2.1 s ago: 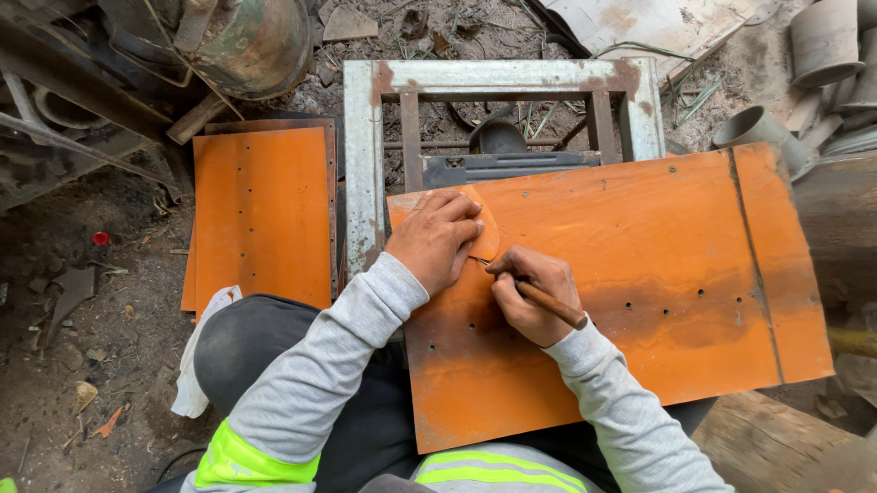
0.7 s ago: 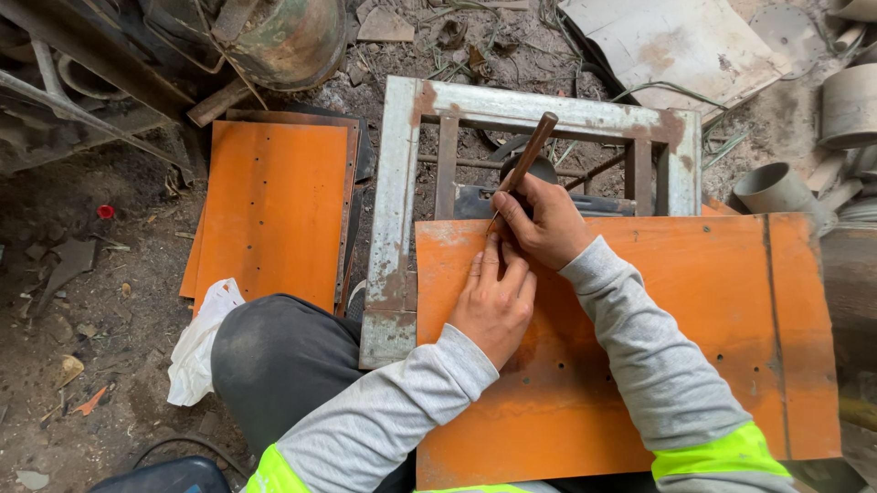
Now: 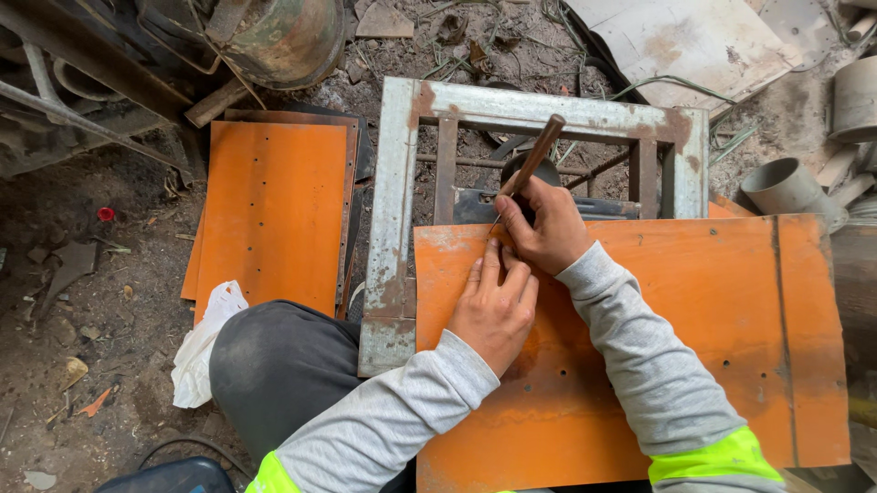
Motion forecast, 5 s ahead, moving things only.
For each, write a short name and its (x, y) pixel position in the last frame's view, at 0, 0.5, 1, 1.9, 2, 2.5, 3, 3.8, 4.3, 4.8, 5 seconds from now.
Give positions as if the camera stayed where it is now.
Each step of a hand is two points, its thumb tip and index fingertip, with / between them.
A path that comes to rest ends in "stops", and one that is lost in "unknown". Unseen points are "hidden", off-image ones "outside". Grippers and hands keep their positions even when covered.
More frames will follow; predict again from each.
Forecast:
wooden-handled scriber: (532, 160) (580, 159) (578, 223) (529, 232) (530, 227) (519, 205) (560, 251) (544, 308) (539, 282) (603, 367) (629, 388)
small curved orange template: (502, 240) (510, 250) (513, 274) (499, 269) (497, 268) (502, 268) (511, 274) (507, 264) (509, 262) (516, 283) (517, 284)
left hand: (521, 297)/(516, 277) (516, 292)/(517, 269) (501, 299)/(496, 231) (501, 304)/(492, 232) (502, 305)/(490, 231) (505, 305)/(484, 231) (506, 304)/(488, 229) (504, 307)/(489, 231) (509, 305)/(493, 232) (498, 284)/(511, 259) (514, 320)/(516, 282)
right hand: (500, 199)/(507, 198) (539, 182)/(538, 192) (535, 253)/(534, 252) (504, 264)/(505, 253) (505, 264)/(506, 253) (503, 248)/(511, 239) (516, 253)/(516, 247) (513, 277)/(509, 266) (513, 277)/(517, 280) (560, 333)/(555, 324) (589, 346)/(580, 334)

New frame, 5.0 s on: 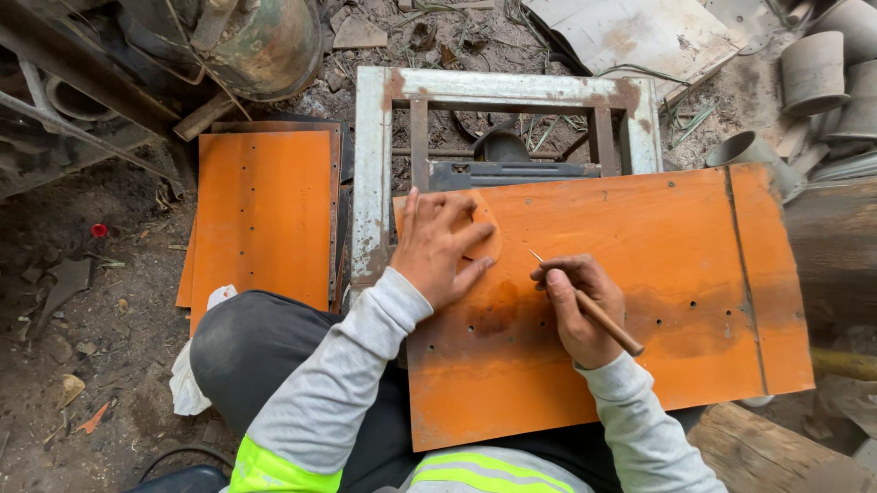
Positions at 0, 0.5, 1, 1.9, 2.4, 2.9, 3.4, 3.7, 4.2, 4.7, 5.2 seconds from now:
wooden-handled scriber: (591, 307) (786, 284) (773, 305) (541, 357) (559, 280) (557, 264) (552, 263) (553, 259) (534, 262) (520, 271) (521, 270)
small curved orange template: (486, 229) (434, 283) (393, 283) (459, 309) (520, 244) (509, 234) (507, 235) (513, 226) (499, 206) stops
large orange sheet with holes and a dark stripe: (602, 301) (592, 303) (566, 312) (583, 299) stops
left hand: (486, 262)/(485, 228) (450, 321)/(439, 285) (405, 322)/(392, 288) (440, 291)/(442, 285) (380, 87)/(377, 85) (372, 132)/(367, 125) (377, 145)/(372, 129) (383, 146)/(377, 131) (454, 198)/(474, 178) (470, 199)/(486, 185) (477, 196)/(488, 183)
right hand: (552, 274)/(545, 266) (775, 268)/(793, 261) (772, 283)/(793, 271) (505, 334)/(510, 299) (534, 244)/(538, 226) (526, 232)/(532, 217) (524, 231)/(532, 215) (530, 226)/(536, 220) (507, 247)/(510, 211) (497, 253)/(500, 223) (498, 258)/(500, 224)

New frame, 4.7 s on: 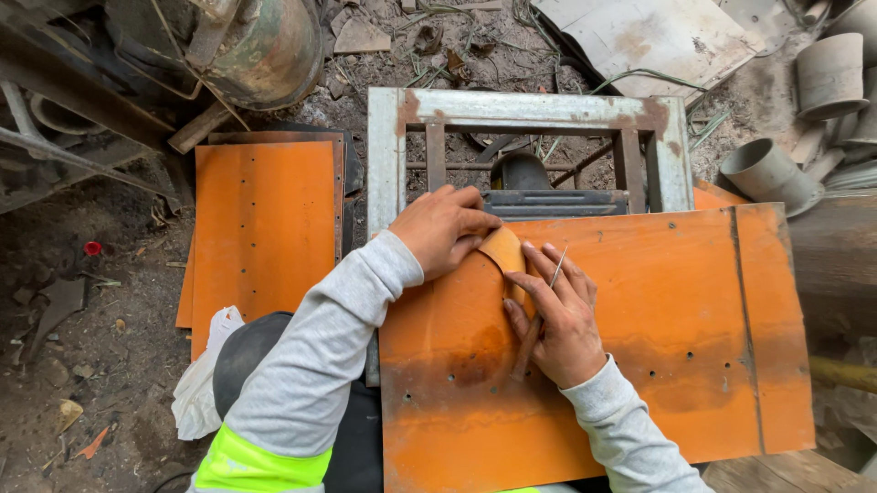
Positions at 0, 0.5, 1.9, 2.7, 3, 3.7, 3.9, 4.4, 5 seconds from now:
left hand: (479, 241)/(496, 225) (487, 238)/(499, 223) (458, 202)/(479, 194) (461, 224)/(498, 223) (461, 222)/(499, 224) (459, 228)/(496, 224) (459, 229)/(497, 223) (478, 236)/(495, 222) (479, 239)/(495, 223)

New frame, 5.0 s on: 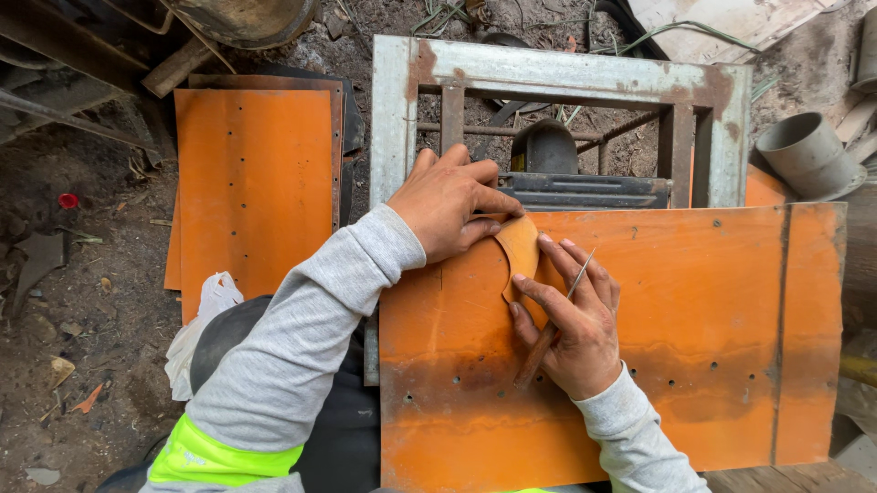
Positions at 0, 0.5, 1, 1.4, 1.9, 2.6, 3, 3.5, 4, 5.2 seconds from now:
wooden-handled scriber: (550, 333) (550, 332) (547, 332) (548, 328) (616, 323) (615, 223) (613, 222) (598, 258) (611, 316) (612, 269)
left hand: (497, 231)/(517, 213) (481, 212)/(518, 215) (495, 229)/(516, 212) (495, 228)/(522, 201) (507, 303)/(513, 259) stops
right hand: (518, 308)/(517, 280) (518, 309)/(519, 281) (516, 308)/(516, 282) (518, 305)/(522, 280) (582, 285)/(585, 247) (567, 209)/(552, 212) (564, 210)/(551, 215) (560, 229)/(542, 231) (574, 287)/(554, 289) (576, 245)/(558, 253)

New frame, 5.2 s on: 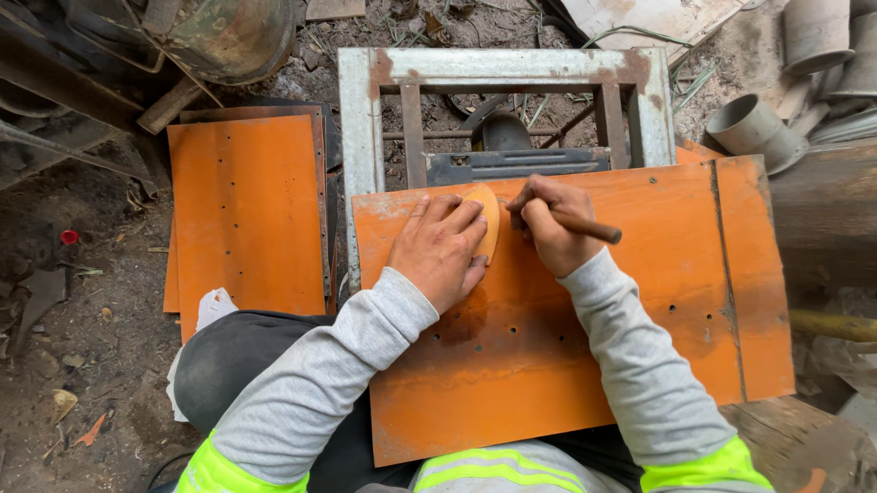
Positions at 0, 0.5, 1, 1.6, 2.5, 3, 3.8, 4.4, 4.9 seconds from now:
wooden-handled scriber: (566, 222) (541, 309) (538, 330) (520, 320) (574, 293) (530, 122) (485, 117) (589, 104) (554, 168)
small curved orange template: (486, 219) (488, 223) (488, 224) (487, 221) (486, 218) (478, 201) (469, 195) (475, 200) (478, 218)
left hand: (482, 265)/(478, 226) (481, 265)/(480, 227) (480, 265)/(477, 228) (476, 241)/(467, 235) (468, 240)/(470, 230) (481, 243)/(476, 214) (483, 239)/(478, 222) (480, 239)/(480, 208) (479, 254)/(456, 179)
right hand: (532, 205)/(518, 214) (518, 272)/(508, 272) (514, 294)/(504, 293) (494, 285)/(482, 277) (529, 268)/(513, 269) (486, 141)/(479, 165) (450, 153)/(460, 173) (544, 117)/(528, 143) (512, 197)/(506, 203)

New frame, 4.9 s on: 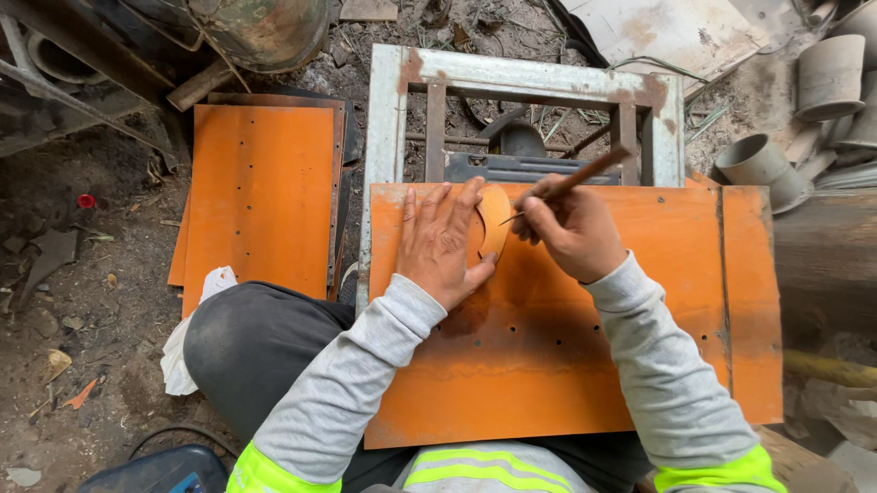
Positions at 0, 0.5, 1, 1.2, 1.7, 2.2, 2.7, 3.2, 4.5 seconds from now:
wooden-handled scriber: (573, 179) (524, 179) (521, 178) (510, 175) (493, 158) (528, 247) (506, 259) (543, 226) (610, 288)
small curved orange template: (495, 220) (491, 211) (491, 210) (488, 209) (487, 207) (492, 200) (490, 196) (492, 213) (416, 246)
left hand: (491, 256)/(478, 180) (493, 257)/(470, 180) (494, 258)/(468, 183) (494, 259)/(468, 186) (493, 260)/(465, 180) (490, 261)/(466, 180) (492, 260)/(467, 183) (495, 253)/(467, 182) (385, 281)/(383, 273)
right hand: (530, 203)/(523, 209) (497, 215)/(495, 217) (494, 215)/(496, 212) (488, 213)/(492, 212) (483, 198)/(489, 193) (494, 223)/(489, 213) (485, 234)/(481, 211) (497, 233)/(496, 238) (567, 261)/(556, 261)

